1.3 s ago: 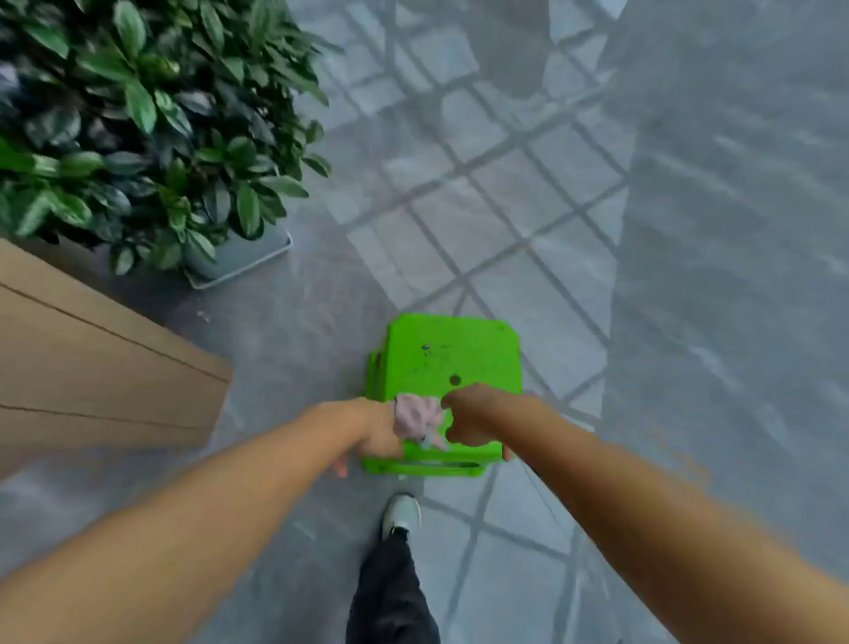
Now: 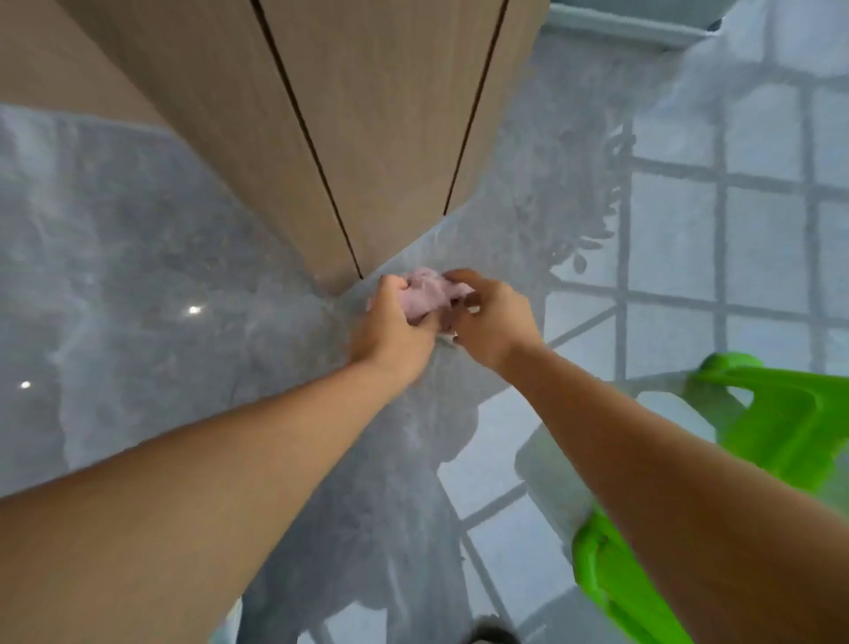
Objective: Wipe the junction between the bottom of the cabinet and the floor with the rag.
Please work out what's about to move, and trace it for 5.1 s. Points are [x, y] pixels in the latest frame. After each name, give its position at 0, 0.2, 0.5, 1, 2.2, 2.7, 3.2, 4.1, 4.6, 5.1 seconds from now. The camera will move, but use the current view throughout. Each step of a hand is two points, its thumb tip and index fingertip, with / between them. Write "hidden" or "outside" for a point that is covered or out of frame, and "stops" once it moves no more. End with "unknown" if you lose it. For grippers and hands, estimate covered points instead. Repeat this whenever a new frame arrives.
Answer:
pink rag: [428, 295] [413, 277] [383, 285] [396, 286] [363, 325] [288, 314] [151, 155] [152, 175] [236, 248] [156, 167]
left hand: [452, 306]/[426, 291] [404, 316]/[396, 266] [308, 377]/[268, 339] [312, 377]/[270, 334] [310, 376]/[270, 335] [213, 372]/[147, 353] stops
right hand: [453, 311]/[439, 284] [420, 291]/[434, 238] [364, 340]/[362, 285] [359, 331]/[390, 264] [364, 381]/[341, 320] [280, 406]/[247, 340] [95, 226]/[105, 159] [114, 242]/[89, 192] [197, 316]/[188, 249] [115, 230]/[104, 170]

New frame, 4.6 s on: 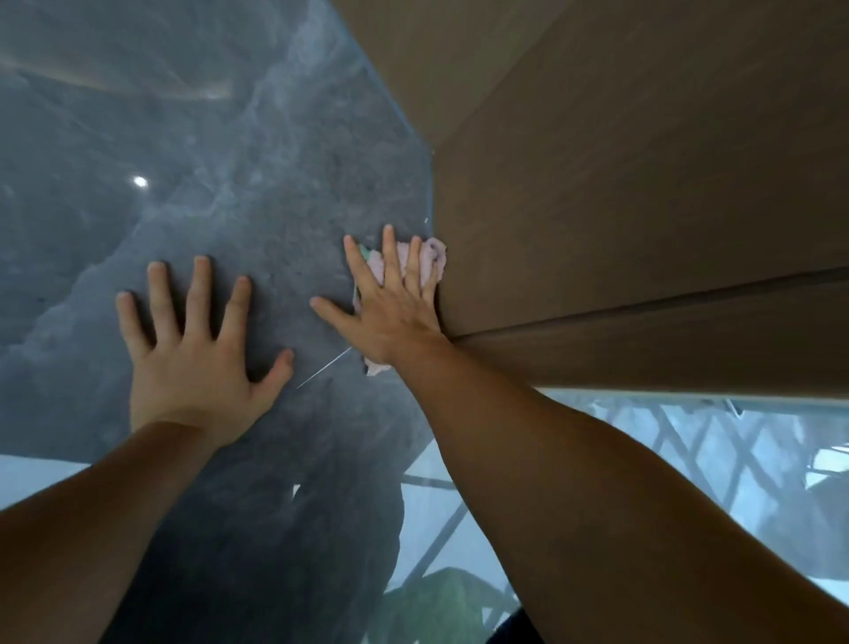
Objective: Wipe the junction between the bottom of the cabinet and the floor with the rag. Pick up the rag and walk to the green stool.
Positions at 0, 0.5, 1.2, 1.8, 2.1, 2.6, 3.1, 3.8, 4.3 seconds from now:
pink rag: [399, 281] [390, 163] [356, 107] [400, 223] [404, 318] [413, 390] [569, 425] outside hidden
left hand: [286, 353]/[232, 285] [275, 354]/[223, 287] [274, 356]/[227, 292] [281, 351]/[229, 283] [283, 351]/[229, 282] [302, 352]/[233, 291] [415, 438]/[402, 390] outside/[616, 619] unknown
right hand: [316, 303]/[353, 240] [311, 168]/[344, 119] [299, 114]/[304, 57] [334, 244]/[364, 191] [326, 376]/[355, 295] [379, 476]/[368, 404] [516, 458]/[535, 403] outside/[613, 616] unknown

